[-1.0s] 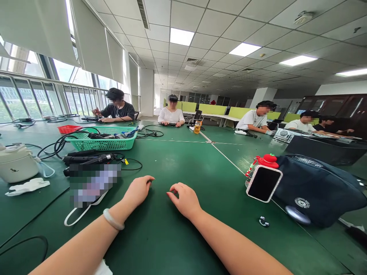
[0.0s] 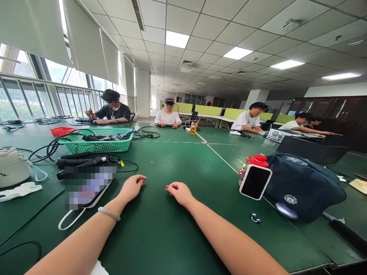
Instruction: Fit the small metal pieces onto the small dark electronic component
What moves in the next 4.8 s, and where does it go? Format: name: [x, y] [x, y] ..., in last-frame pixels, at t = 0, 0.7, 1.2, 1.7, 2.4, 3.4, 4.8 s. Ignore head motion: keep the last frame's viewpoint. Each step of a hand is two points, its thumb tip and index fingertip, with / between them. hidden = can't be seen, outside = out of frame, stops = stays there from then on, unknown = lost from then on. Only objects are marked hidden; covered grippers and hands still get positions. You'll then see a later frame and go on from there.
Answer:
left hand: [144, 181]/[147, 180] [166, 187]/[168, 185] [159, 186]/[163, 187] [163, 188]/[165, 187] [162, 190]/[165, 185] [161, 191]/[165, 185] [165, 194]/[169, 186]
right hand: [167, 187]/[168, 192] [162, 206]/[163, 195] [161, 203]/[161, 201] [165, 196]/[164, 196] [165, 198]/[162, 197] [166, 198]/[164, 199] [167, 189]/[168, 189]

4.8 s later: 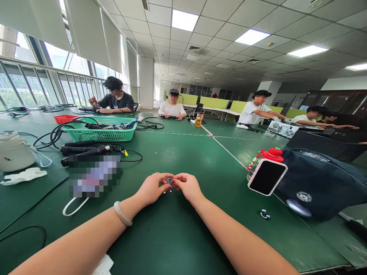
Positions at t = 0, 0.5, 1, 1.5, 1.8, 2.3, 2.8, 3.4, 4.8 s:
left hand: [170, 185]/[174, 177] [170, 184]/[173, 176] [170, 185]/[175, 175] [169, 183]/[173, 174] [169, 184]/[174, 174] [170, 185]/[174, 174] [170, 185]/[175, 175] [169, 186]/[175, 176] [163, 185]/[171, 177]
right hand: [172, 180]/[172, 180] [171, 180]/[172, 180] [171, 181]/[172, 178] [172, 181]/[172, 181] [172, 181]/[172, 183] [173, 182]/[172, 183] [172, 180]/[173, 182] [172, 182]/[170, 184] [167, 197]/[165, 191]

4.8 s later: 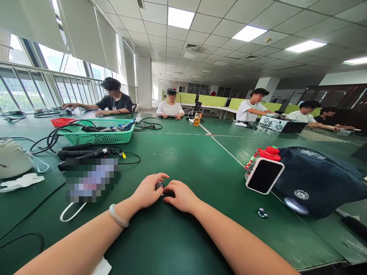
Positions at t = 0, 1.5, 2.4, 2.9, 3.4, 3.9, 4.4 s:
left hand: [160, 187]/[168, 179] [162, 183]/[166, 180] [160, 184]/[164, 181] [160, 185]/[164, 181] [161, 185]/[165, 182] [165, 190]/[167, 187] [166, 190]/[166, 188]

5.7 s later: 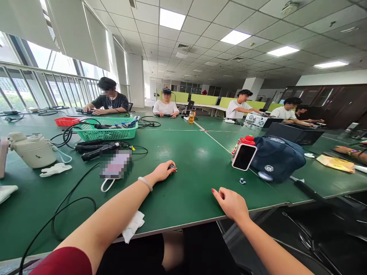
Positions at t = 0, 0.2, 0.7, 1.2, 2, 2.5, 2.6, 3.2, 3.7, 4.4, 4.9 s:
left hand: [176, 169]/[176, 168] [176, 169]/[176, 168] [176, 169]/[176, 168] [177, 168]/[176, 168] [174, 161]/[172, 161] [174, 165]/[173, 162] [174, 165]/[173, 163] [174, 167]/[174, 164] [177, 170]/[177, 168] [177, 170]/[177, 168] [172, 166]/[172, 164]
right hand: [215, 190]/[224, 201] [215, 190]/[224, 201] [215, 190]/[224, 201] [215, 189]/[224, 200] [179, 170]/[176, 168] [180, 169]/[179, 172] [179, 168]/[178, 170] [179, 167]/[179, 170] [177, 167]/[176, 169] [179, 165]/[177, 168] [175, 171]/[175, 172]

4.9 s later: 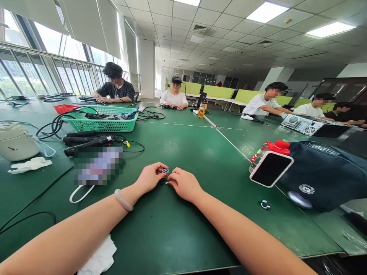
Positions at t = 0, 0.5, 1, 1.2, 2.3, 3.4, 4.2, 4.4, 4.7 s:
right hand: [170, 182]/[169, 181] [169, 181]/[170, 182] [170, 179]/[172, 181] [171, 177]/[172, 179] [168, 180]/[168, 182] [176, 174]/[176, 178] stops

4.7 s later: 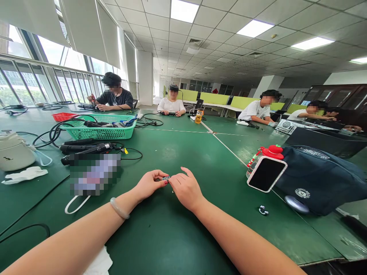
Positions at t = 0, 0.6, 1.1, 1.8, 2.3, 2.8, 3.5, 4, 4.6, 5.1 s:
small dark electronic component: [166, 179] [168, 182] [169, 181] [169, 182] [169, 182] [169, 183] [169, 185] [169, 185] [168, 183] hidden
left hand: [169, 183]/[168, 178] [171, 185]/[171, 182] [170, 184]/[171, 180] [171, 186]/[171, 182] [172, 186]/[171, 182] [171, 187]/[171, 183] [172, 191]/[172, 186] [172, 190]/[172, 185] [171, 183]/[174, 180] [156, 176]/[158, 172]
right hand: [173, 181]/[171, 184] [177, 195]/[176, 189] [175, 194]/[174, 191] [179, 189]/[177, 190] [177, 185]/[175, 189] [182, 187]/[182, 189] [175, 183]/[173, 186] [174, 183]/[172, 185] [169, 184]/[173, 184] [170, 183]/[176, 184]

